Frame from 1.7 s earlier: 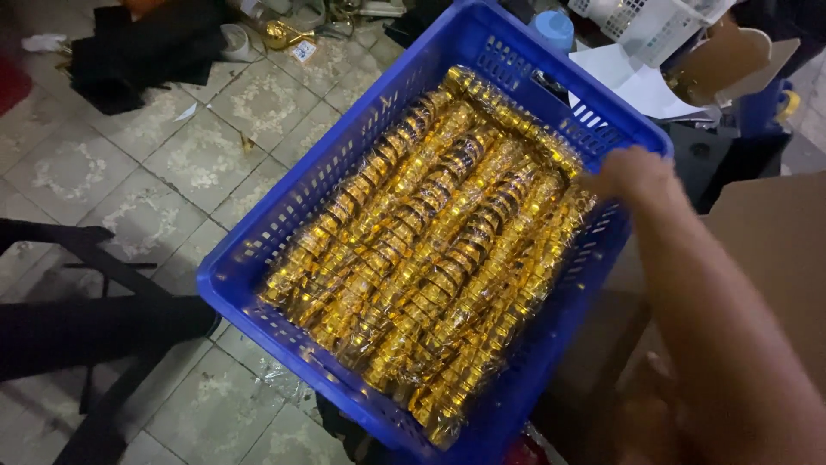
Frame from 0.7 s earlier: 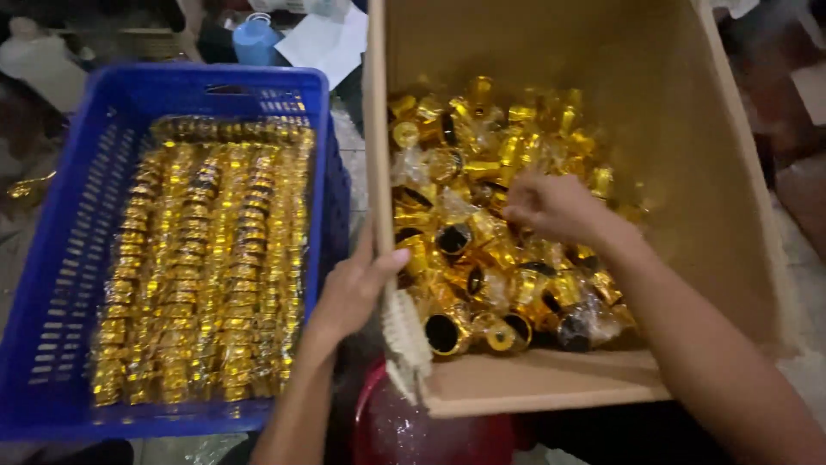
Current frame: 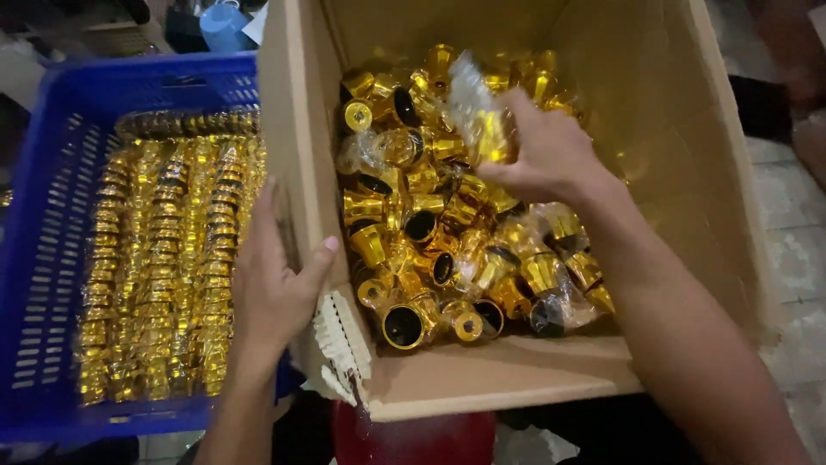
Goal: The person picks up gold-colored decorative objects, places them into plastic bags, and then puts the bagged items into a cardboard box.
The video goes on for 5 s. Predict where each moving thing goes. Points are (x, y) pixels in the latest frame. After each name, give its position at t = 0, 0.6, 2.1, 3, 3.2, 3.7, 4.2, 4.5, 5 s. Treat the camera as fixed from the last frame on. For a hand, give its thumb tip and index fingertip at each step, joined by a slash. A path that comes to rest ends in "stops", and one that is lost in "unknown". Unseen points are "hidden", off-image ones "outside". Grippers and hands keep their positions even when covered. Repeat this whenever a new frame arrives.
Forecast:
large cardboard box: (510, 200) (520, 171) stops
clear plastic bag with gold cup: (480, 119) (478, 221) (461, 242) (456, 235) (456, 225) (462, 236) (470, 239) (472, 246) (470, 237)
gold decorative cup: (490, 137) (454, 247) (440, 244) (438, 237) (427, 229) (442, 237) (449, 240) (451, 250) (445, 236)
left hand: (339, 239)/(278, 178) (480, 269)/(448, 192) (399, 287)/(409, 238) (443, 273)/(416, 219) (448, 268)/(406, 222) (406, 276)/(411, 210) (395, 275)/(415, 217) (420, 278)/(433, 230) (397, 260)/(431, 211)
right hand: (476, 177)/(495, 125) (442, 332)/(449, 191) (535, 226)/(536, 213) (495, 258)/(513, 225) (522, 268)/(518, 262) (517, 267)/(524, 280) (509, 257)/(527, 282) (477, 279)/(521, 294) (501, 269)/(511, 276)

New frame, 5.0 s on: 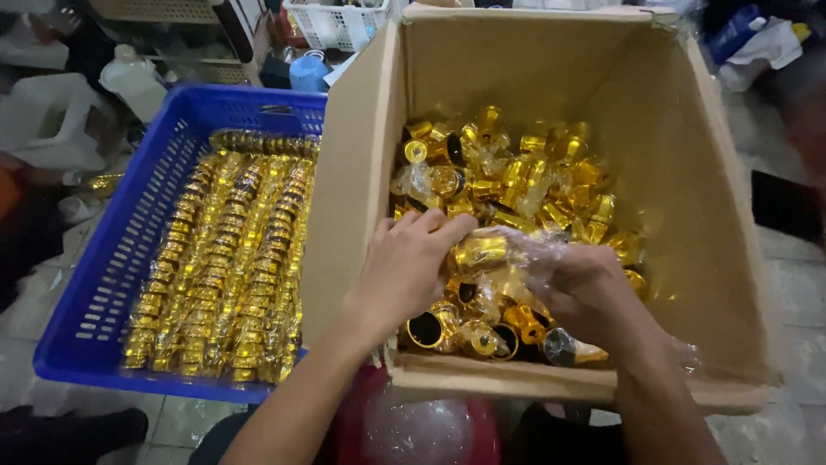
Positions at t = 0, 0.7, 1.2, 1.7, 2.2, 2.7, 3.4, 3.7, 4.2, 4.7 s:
clear plastic bag with gold cup: (503, 254) (504, 257) (502, 256) (499, 259) (499, 250) (499, 231) (496, 231) (499, 241) stops
gold decorative cup: (483, 251) (495, 256) (509, 252) (492, 261) (515, 246) (708, 202) (604, 212) (571, 237) (546, 240) (540, 229)
left hand: (438, 266)/(474, 229) (472, 290)/(470, 233) (462, 290)/(466, 239) (449, 257)/(452, 232) (459, 266)/(443, 232) (459, 268)/(437, 219) (451, 264)/(438, 215) (448, 271)/(444, 221) (484, 267)/(446, 229) (489, 281)/(455, 236)
right hand: (527, 285)/(535, 292) (510, 292)/(516, 243) (525, 295)/(534, 256) (526, 264)/(525, 264) (532, 266)/(543, 245) (685, 223)/(774, 177) (611, 213)/(591, 232) (585, 226)/(569, 251) (545, 254)/(566, 270) (530, 266)/(556, 261)

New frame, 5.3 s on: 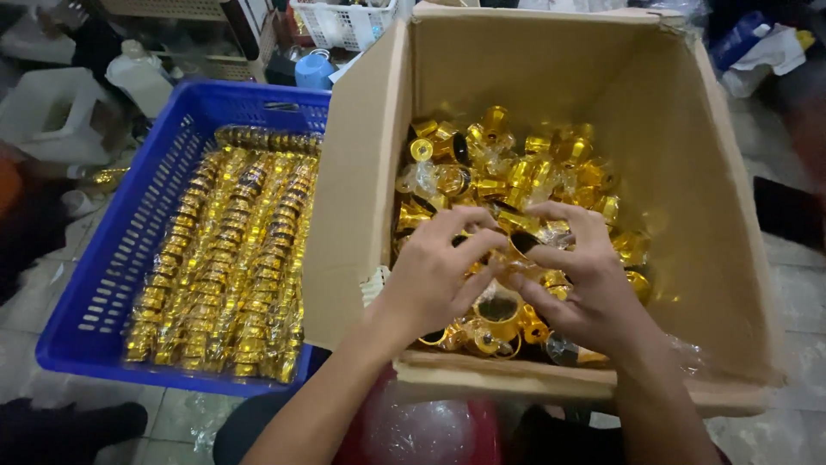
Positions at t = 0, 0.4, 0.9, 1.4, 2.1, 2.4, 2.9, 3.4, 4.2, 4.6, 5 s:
clear plastic bag with gold cup: (503, 269) (501, 291) (494, 284) (505, 285) (494, 292) (489, 296) (488, 292) (495, 279) (501, 280) (494, 286) (491, 288)
gold decorative cup: (514, 258) (506, 291) (497, 281) (513, 279) (500, 279) (496, 284) (497, 283) (498, 270) (498, 262) (493, 284) (491, 291)
left hand: (497, 264)/(501, 246) (495, 257)/(498, 262) (484, 250)/(492, 251) (506, 291)/(516, 275) (473, 253)/(494, 263) (477, 252)/(497, 264) (485, 258)/(503, 267) (489, 268)/(501, 277) (496, 274)/(497, 278) (486, 260)/(497, 271) (479, 253)/(503, 260)
right hand: (510, 282)/(514, 272) (512, 317)/(514, 318) (486, 327)/(491, 302) (506, 295)/(520, 286) (531, 284)/(531, 259) (527, 282)/(531, 274) (514, 281)/(519, 261) (509, 281)/(509, 271) (512, 283)/(511, 281) (502, 298)/(501, 283) (486, 324)/(488, 305)

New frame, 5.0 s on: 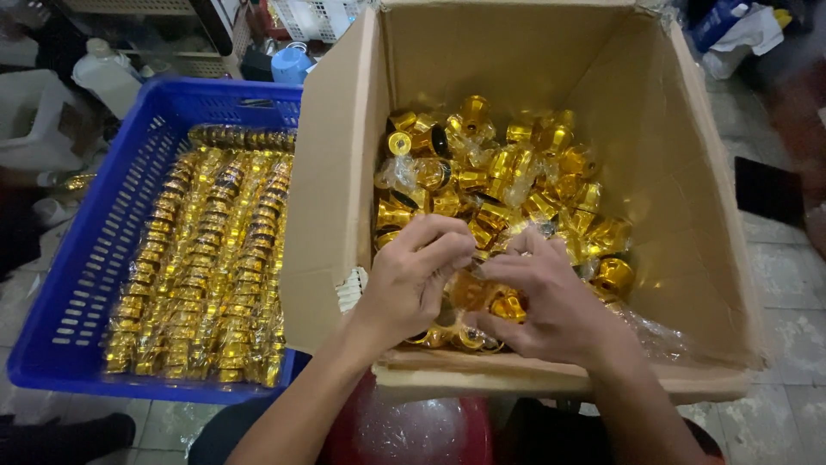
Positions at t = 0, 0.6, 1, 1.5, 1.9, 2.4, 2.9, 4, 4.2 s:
clear plastic bag with gold cup: (471, 284) (471, 274) (478, 272) (484, 267) (477, 254) (506, 259) (499, 254) (507, 246) (510, 245)
gold decorative cup: (471, 287) (470, 274) (476, 272) (481, 277) (467, 273) (483, 275) (464, 267) (449, 263) (449, 261)
left hand: (456, 249)/(481, 255) (478, 272)/(482, 266) (477, 271)/(468, 274) (474, 262)/(469, 265) (487, 293)/(467, 215) (478, 323)/(485, 276) (474, 311)/(476, 248) (475, 274)/(477, 270) (472, 283)/(478, 251)
right hand: (467, 320)/(469, 300) (487, 270)/(479, 261) (500, 258)/(488, 250) (504, 260)/(491, 252) (505, 252)/(496, 248) (544, 249)/(553, 222) (492, 295)/(491, 283) (536, 272)/(538, 265) (545, 257)/(547, 268)

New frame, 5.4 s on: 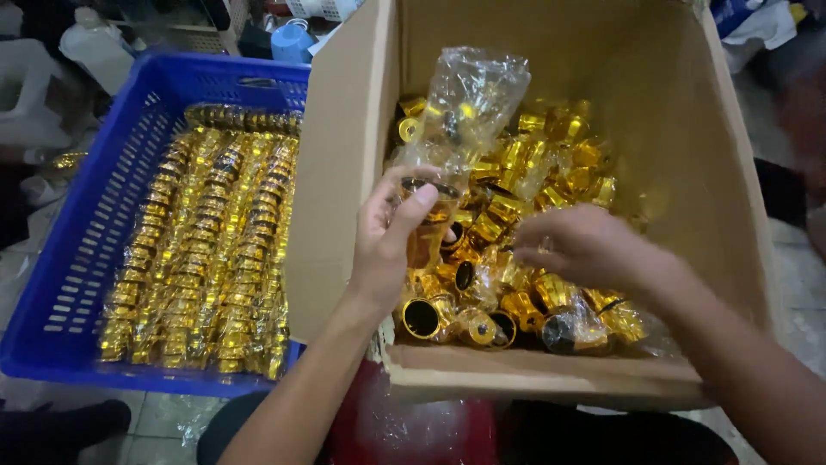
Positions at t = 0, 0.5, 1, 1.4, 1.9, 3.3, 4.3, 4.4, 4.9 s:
clear plastic bag with gold cup: (458, 139) (480, 142) (514, 191) (535, 234) (547, 245) (532, 245) (535, 253) (535, 253) (539, 263)
gold decorative cup: (429, 207) (437, 204) (459, 229) (475, 256) (481, 261) (482, 265) hidden hidden hidden
gold decorative cup: (458, 275) (452, 270) (626, 159) (671, 207) (607, 229) (527, 251) (503, 269) (500, 267) (495, 266)
left hand: (431, 190)/(438, 173) (449, 199)/(443, 170) (506, 260)/(468, 192) (519, 278)/(490, 215) (520, 287)/(495, 222) (519, 299)/(507, 240) (514, 307)/(523, 243) (504, 304)/(521, 240) (525, 293)/(516, 246)
right hand: (524, 254)/(512, 249) (454, 295)/(457, 256) (622, 190)/(620, 150) (674, 226)/(683, 207) (661, 257)/(621, 250) (571, 277)/(566, 260) (576, 267)/(564, 263) (576, 267)/(567, 265) (644, 254)/(633, 274)

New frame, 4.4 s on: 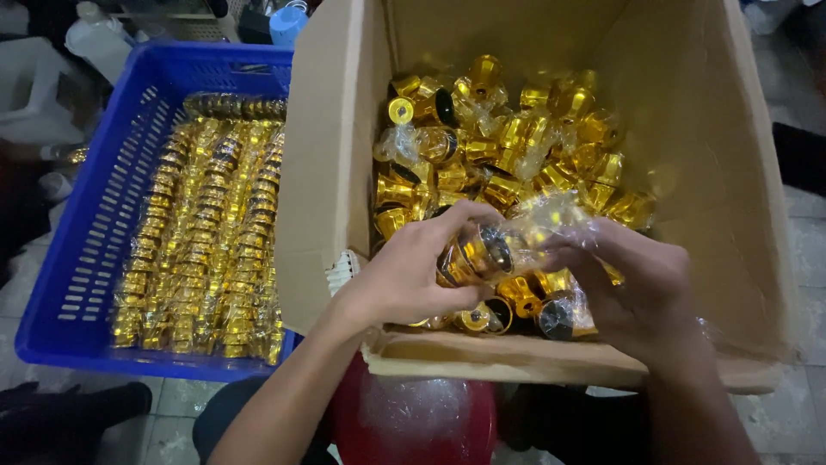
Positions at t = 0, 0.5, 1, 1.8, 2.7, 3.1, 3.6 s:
clear plastic bag with gold cup: (516, 238) (521, 248) (454, 156) (491, 200) (513, 238) (500, 238) (510, 238)
gold decorative cup: (480, 253) (471, 253) (419, 208) (434, 222) (467, 244) (465, 242) (474, 243)
gold decorative cup: hidden hidden hidden (589, 150) (565, 219) (535, 232) (553, 223)
left hand: (484, 293)/(503, 225) (497, 282)/(498, 231) (412, 195)/(435, 172) (467, 245)/(464, 193) (508, 278)/(474, 210) stops
right hand: (560, 252)/(550, 250) (634, 237)/(624, 258) (488, 216)/(490, 216) (607, 171)/(602, 152) (607, 234)/(582, 273) (566, 275)/(526, 233) (589, 260)/(537, 239)

